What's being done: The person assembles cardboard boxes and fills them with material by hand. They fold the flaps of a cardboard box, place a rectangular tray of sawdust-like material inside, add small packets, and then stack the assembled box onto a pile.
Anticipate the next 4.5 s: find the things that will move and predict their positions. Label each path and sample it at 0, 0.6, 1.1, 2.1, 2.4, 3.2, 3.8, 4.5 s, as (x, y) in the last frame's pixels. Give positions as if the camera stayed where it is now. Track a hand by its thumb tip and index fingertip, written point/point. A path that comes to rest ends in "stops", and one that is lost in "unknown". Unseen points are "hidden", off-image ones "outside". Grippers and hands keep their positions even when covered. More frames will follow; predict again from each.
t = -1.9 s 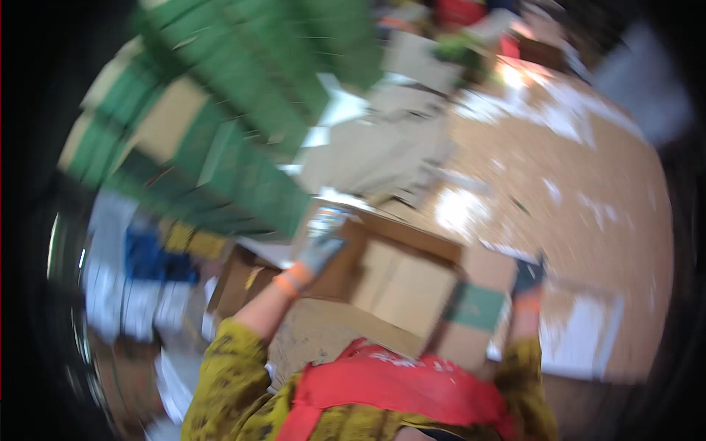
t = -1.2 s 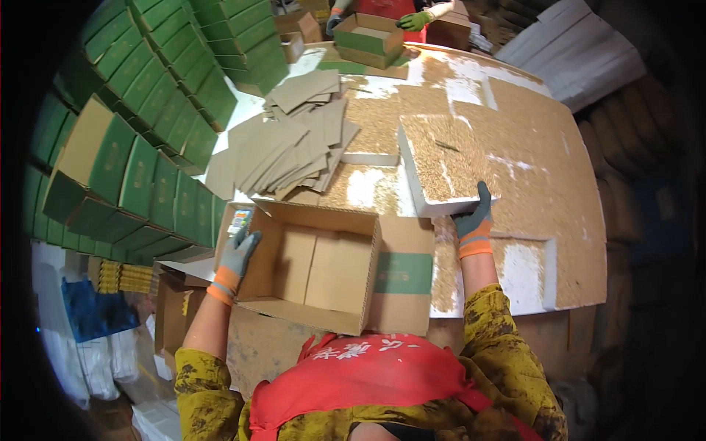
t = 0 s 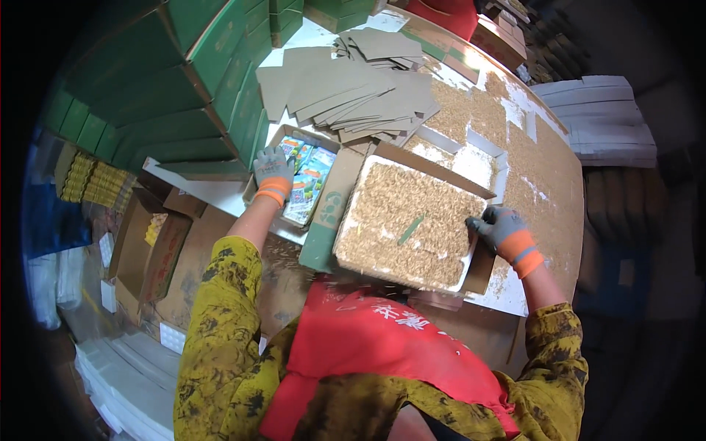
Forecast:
green and brown cardboard box: (397, 220) (397, 220) (397, 220) (397, 220) (397, 220) (402, 218) (449, 75) hidden
white foam tray of husks: (410, 226) (397, 221) (397, 221) (397, 221) (397, 221) hidden hidden hidden
flat cardboard sheet: (397, 97) (397, 97) (396, 104) (526, 120) (489, 173) (392, 218) hidden hidden
small colorful packet: hidden hidden (283, 161) (263, 138) hidden hidden hidden hidden
left hand: (292, 160)/(281, 152) (279, 169)/(268, 159) (279, 165)/(272, 165) (264, 146)/(255, 147) (383, 222)/(400, 175) (384, 217)/(348, 195) (167, 77)/(119, 57) unknown
right hand: (471, 223)/(487, 229) (402, 124)/(400, 97) (424, 128)/(417, 122) (557, 182)/(553, 172) (538, 232)/(563, 211) (452, 224)/(453, 212) (503, 150)/(483, 130) unknown

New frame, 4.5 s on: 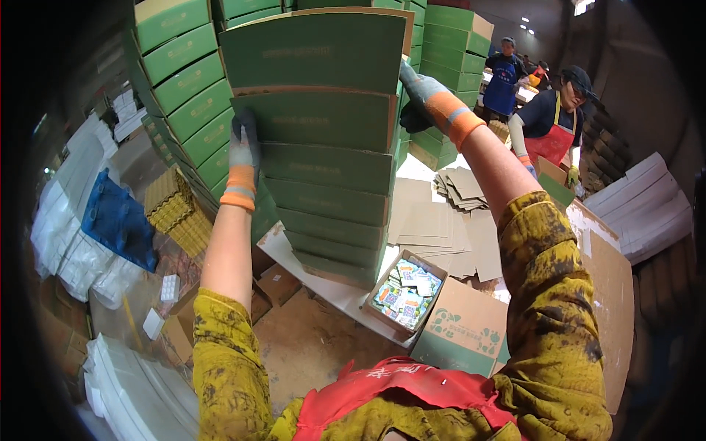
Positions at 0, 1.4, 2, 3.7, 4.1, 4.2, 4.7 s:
green and brown cardboard box: (463, 331) (498, 313) (472, 327) (499, 321) (473, 356) (464, 356) (463, 334)
white foam tray of husks: hidden hidden hidden hidden (600, 312) (600, 312) (576, 330)
left hand: (244, 121)/(240, 111) (487, 298)/(490, 266) (496, 310)/(480, 302) (436, 309)/(447, 304) (420, 332)/(424, 323) (423, 316)/(429, 316) (448, 300)/(442, 297)
right hand: (396, 62)/(404, 86) (562, 322)/(560, 314) (548, 339)/(560, 309) (560, 320)/(558, 307) (527, 400)/(531, 378) (524, 400)/(526, 382) (572, 347)/(566, 347)

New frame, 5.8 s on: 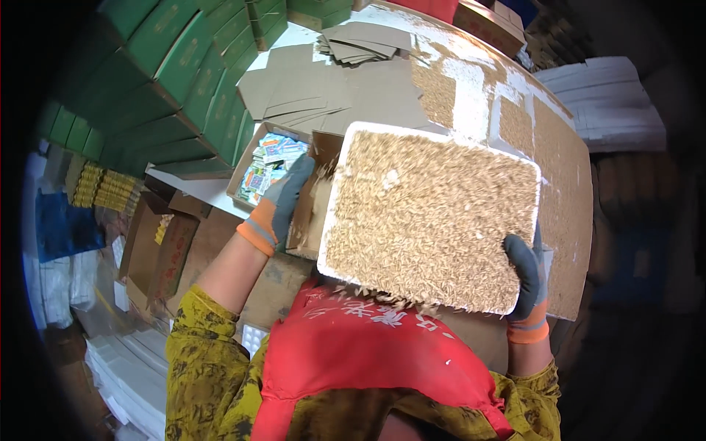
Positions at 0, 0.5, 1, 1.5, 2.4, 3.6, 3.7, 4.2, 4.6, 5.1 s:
green and brown cardboard box: (312, 198) (368, 210) (368, 210) (368, 210) (366, 209) hidden hidden hidden hidden hidden
green and brown cardboard box: (280, 212) (280, 212) (280, 212) (280, 212) (280, 212) (280, 212) (280, 212) (280, 212) (379, 205) (370, 224)
white foam tray of husks: (430, 215) (384, 204) (369, 222) (369, 222) hidden hidden hidden hidden hidden hidden
flat cardboard sheet: (386, 94) (386, 94) (386, 94) (434, 105) (364, 214) hidden hidden hidden hidden hidden
small colorful packet: hidden hidden (258, 160) (247, 138) hidden hidden hidden hidden hidden hidden
left hand: (312, 161)/(327, 159) (271, 156)/(274, 156) (266, 160)/(255, 163) (248, 153)/(246, 156) (328, 218)/(303, 196) unknown
right hand: (521, 238)/(511, 201) (430, 211)/(442, 188) (441, 110)/(445, 106) (472, 116)/(469, 116) (428, 204)/(440, 176) unknown

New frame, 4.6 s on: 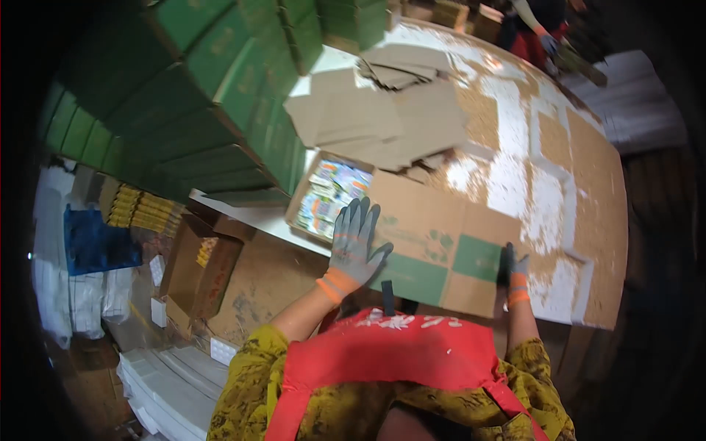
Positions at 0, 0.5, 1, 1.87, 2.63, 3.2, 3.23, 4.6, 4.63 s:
green and brown cardboard box: (436, 243) (429, 261) (415, 256) (394, 311) (435, 331) (432, 317) (430, 315) (441, 242) (433, 251)
left hand: (383, 244)/(365, 205) (405, 260)/(389, 231) (405, 252)/(387, 225) (403, 240)/(395, 224) (393, 237)/(378, 223) (407, 242)/(413, 266) (388, 225)/(410, 269) (336, 250)/(347, 224) (327, 242)/(354, 221)
right hand: (507, 244)/(515, 251) (506, 261)/(510, 251) (500, 258)/(500, 247) unknown

